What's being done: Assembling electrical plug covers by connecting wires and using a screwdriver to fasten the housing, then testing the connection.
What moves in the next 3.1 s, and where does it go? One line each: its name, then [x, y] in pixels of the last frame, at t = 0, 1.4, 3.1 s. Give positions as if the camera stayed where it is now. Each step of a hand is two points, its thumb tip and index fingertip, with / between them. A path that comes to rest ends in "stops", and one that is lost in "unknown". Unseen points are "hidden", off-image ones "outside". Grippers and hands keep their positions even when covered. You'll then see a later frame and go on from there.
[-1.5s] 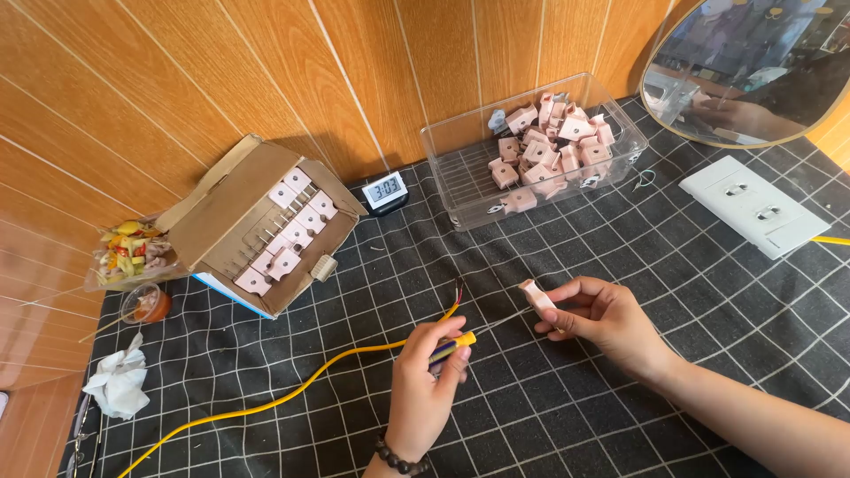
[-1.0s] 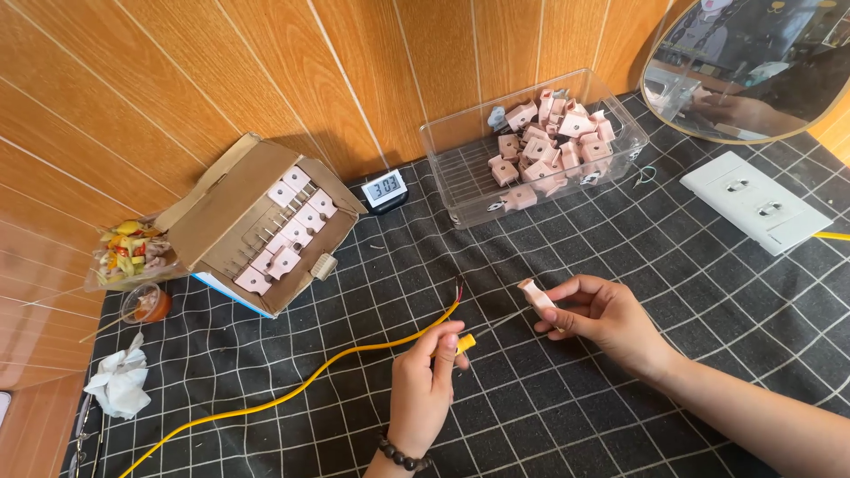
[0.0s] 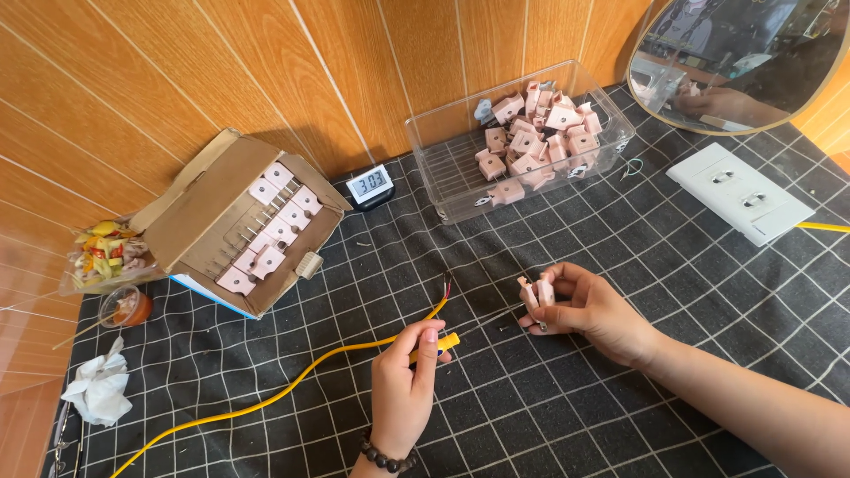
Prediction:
pink plug housing: [537, 295] [586, 240] [592, 234]
right hand: [538, 317]/[542, 287] [581, 234]/[590, 259] [572, 288]/[560, 272]

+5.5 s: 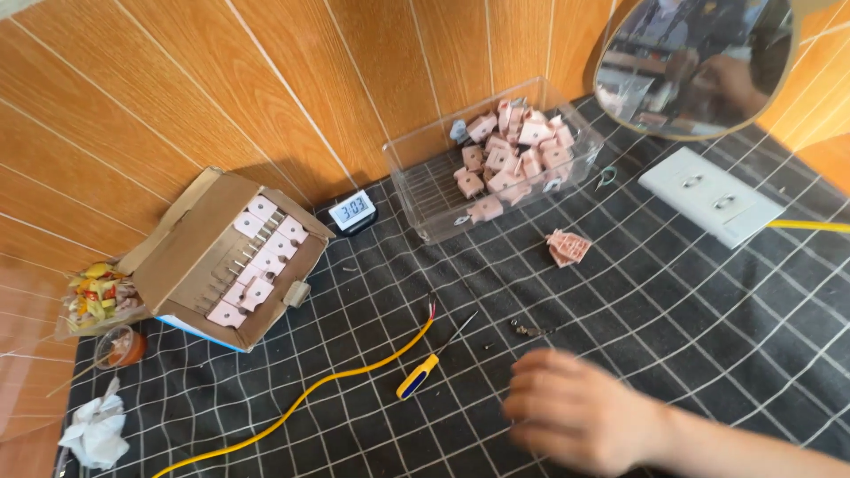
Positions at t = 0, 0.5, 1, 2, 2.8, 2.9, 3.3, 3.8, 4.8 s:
yellow and blue screwdriver: [428, 365] [428, 365] [428, 365] [419, 348] [422, 367] [423, 367] [429, 370] [436, 369] [444, 367]
metal plug prong: [523, 329] [523, 329] [523, 329] hidden [509, 318] [511, 316] [514, 299] [519, 312] [517, 307]
right hand: [528, 438]/[512, 430] [571, 295]/[552, 301] [528, 349]/[527, 329] [536, 348]/[546, 345] [523, 320]/[509, 309] [526, 314]/[512, 303] [530, 308]/[508, 279] [525, 313]/[520, 307] [524, 310]/[515, 309]

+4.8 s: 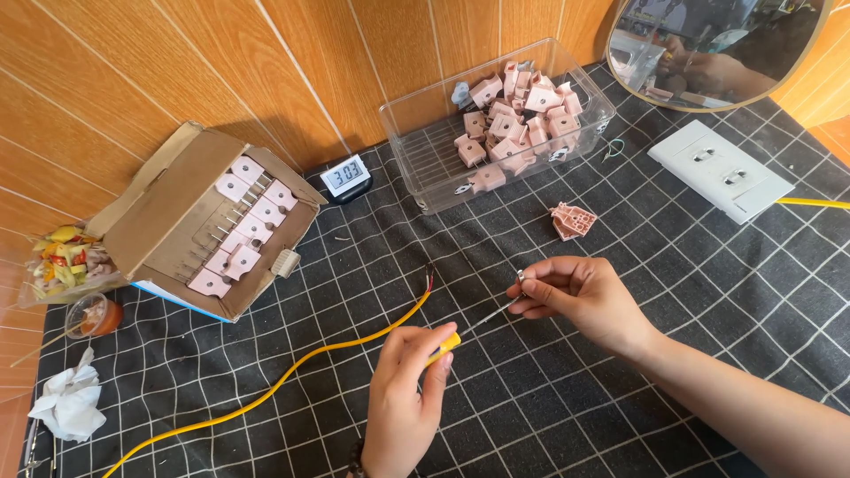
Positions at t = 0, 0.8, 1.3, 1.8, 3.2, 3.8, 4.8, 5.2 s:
yellow and blue screwdriver: [449, 343] [443, 340] [441, 342] [433, 343] [431, 354] [442, 359] [439, 344] [440, 351]
metal plug prong: [521, 283] [520, 286] [528, 261] stops
metal plug prong: hidden hidden [540, 311] [540, 311] [533, 295] [529, 308] [521, 299] [521, 296]
left hand: [444, 356]/[451, 326] [431, 346]/[436, 322] [430, 344]/[428, 318] [423, 344]/[420, 318] [436, 359]/[436, 343] [446, 366]/[453, 363] [430, 347]/[436, 325] [427, 348]/[437, 326]
right hand: [527, 286]/[518, 285] [527, 290]/[517, 289] [533, 270]/[527, 261] [544, 295]/[543, 289] [537, 299]/[525, 290] [532, 305]/[525, 303] stops

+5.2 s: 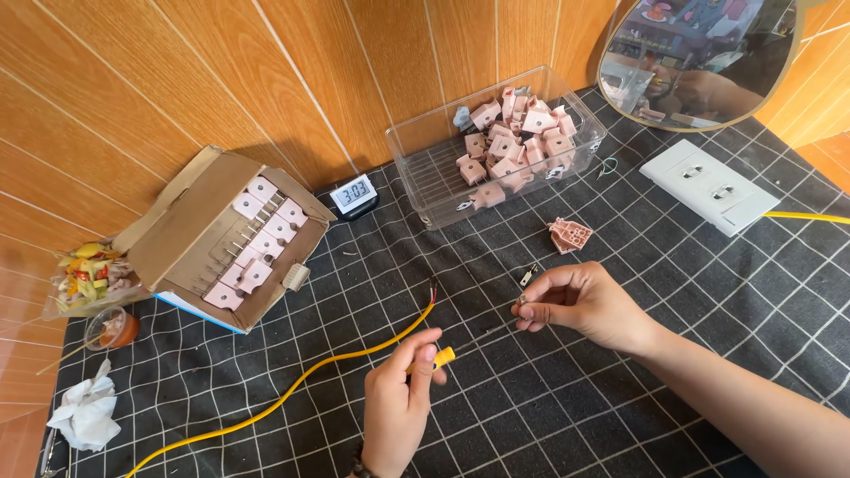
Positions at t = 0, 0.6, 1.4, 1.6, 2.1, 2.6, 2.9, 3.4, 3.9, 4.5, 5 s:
yellow and blue screwdriver: [444, 356] [430, 340] [430, 348] [430, 348] [430, 348] [430, 348] [430, 348] [435, 344] [429, 364] [418, 367] [423, 373]
yellow cable with stripped end: [288, 393] [288, 393] [308, 418] [319, 421] [330, 414] [334, 412] [353, 422] [341, 454] [321, 446] [314, 454] [305, 459]
metal plug prong: [521, 304] [524, 289] [523, 297] [521, 303] [517, 343] [518, 343] [521, 346] [508, 366] [511, 325] [506, 331] [507, 336]
left hand: [431, 353]/[441, 333] [437, 344]/[431, 332] [440, 348]/[442, 322] [447, 363]/[464, 325] [479, 378]/[514, 363] [483, 383]/[518, 373] [490, 391]/[525, 374] [430, 360]/[425, 353] [433, 376]/[428, 360] [412, 368]/[417, 365] [418, 377]/[419, 368]
right hand: [526, 315]/[521, 308] [533, 295]/[529, 288] [529, 298]/[521, 292] [526, 304]/[517, 302] [520, 338]/[515, 346] [522, 339]/[511, 344] [524, 349]/[515, 345] [511, 369]/[507, 365] [515, 327]/[508, 324] [513, 332]/[510, 328] [512, 333]/[509, 330]

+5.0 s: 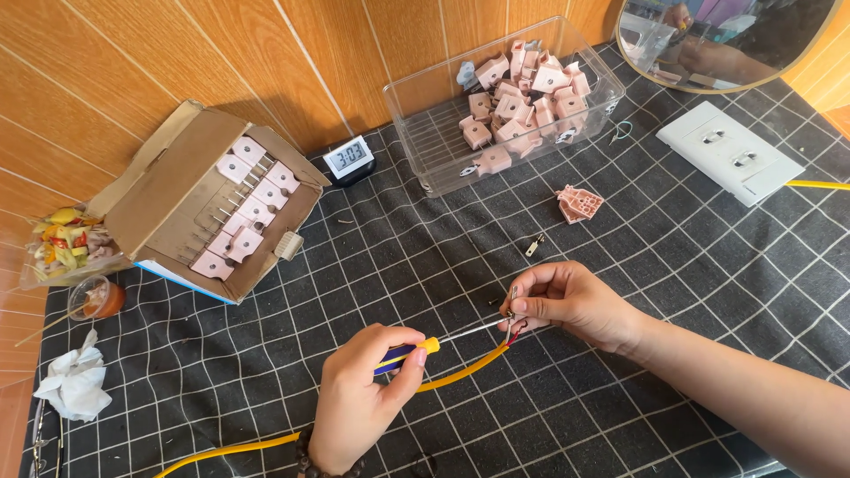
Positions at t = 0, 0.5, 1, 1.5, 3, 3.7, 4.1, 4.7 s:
yellow and blue screwdriver: [425, 347] [423, 344] [423, 339] [429, 343] [368, 310] stops
yellow cable with stripped end: [303, 434] [302, 435] [314, 425] [322, 418] [340, 398] [338, 405] [343, 414] [356, 415]
metal plug prong: [533, 246] [533, 246] [533, 246] [533, 246] [533, 246] [530, 245] [522, 284] [513, 298]
metal plug prong: [511, 308] [511, 306] [512, 302] [514, 300] [481, 278] [493, 284] stops
left hand: [420, 350]/[421, 341] [418, 350]/[419, 342] [414, 352]/[437, 346] [428, 358]/[430, 325] [466, 345]/[465, 335] [475, 350]/[474, 338] [483, 361]/[482, 342] [484, 366]/[483, 349]
right hand: [517, 306]/[513, 302] [517, 307]/[515, 303] [517, 305]/[514, 299] [517, 302]/[514, 297] [535, 256]/[576, 269] [539, 255]/[530, 239] [529, 284]/[520, 281] [520, 302]/[506, 292]

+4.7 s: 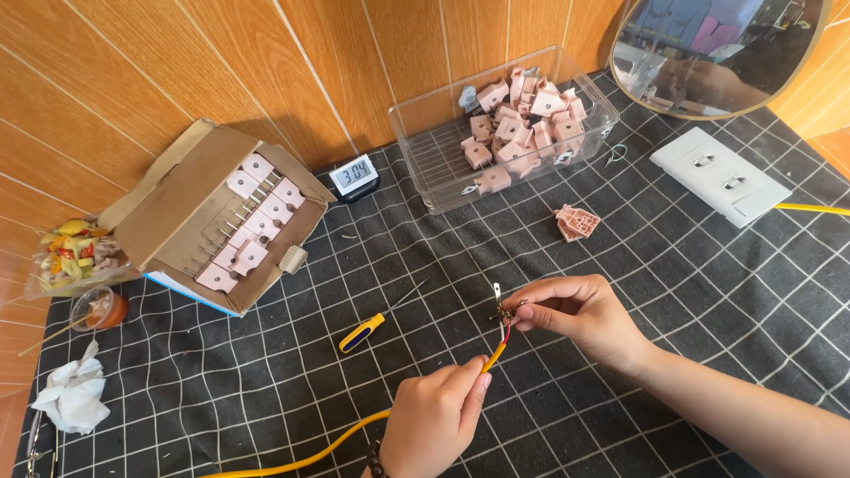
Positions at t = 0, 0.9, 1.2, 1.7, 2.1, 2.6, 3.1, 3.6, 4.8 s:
yellow and blue screwdriver: [372, 323] [372, 323] [372, 323] [372, 315] [416, 347] [419, 348] [423, 354] [426, 352] [374, 327]
yellow cable with stripped end: [359, 425] [357, 418] [357, 413] [359, 403] [407, 393] [415, 393] [427, 393] [416, 391] [365, 415]
metal plug prong: [514, 311] [515, 307] [517, 301] [513, 309] [510, 307] [507, 315] [508, 316] [508, 313] [492, 310]
metal plug prong: [498, 299] [493, 292] [494, 288] [494, 297] [496, 296] [496, 303] [499, 306] [499, 302] [479, 300]
left hand: [485, 377]/[484, 360] [478, 368]/[474, 357] [478, 365]/[479, 356] [375, 323]/[373, 299] [417, 352]/[421, 339] [416, 360]/[432, 363] [421, 362]/[420, 327] [426, 363]/[425, 329] [474, 367]/[477, 376]
right hand: [521, 314]/[507, 305] [518, 306]/[510, 305] [521, 305]/[508, 304] [514, 309]/[505, 311] [511, 309]/[502, 311] [508, 319]/[500, 319] [509, 320]/[501, 320] [511, 318]/[503, 318] [577, 213]/[578, 194]

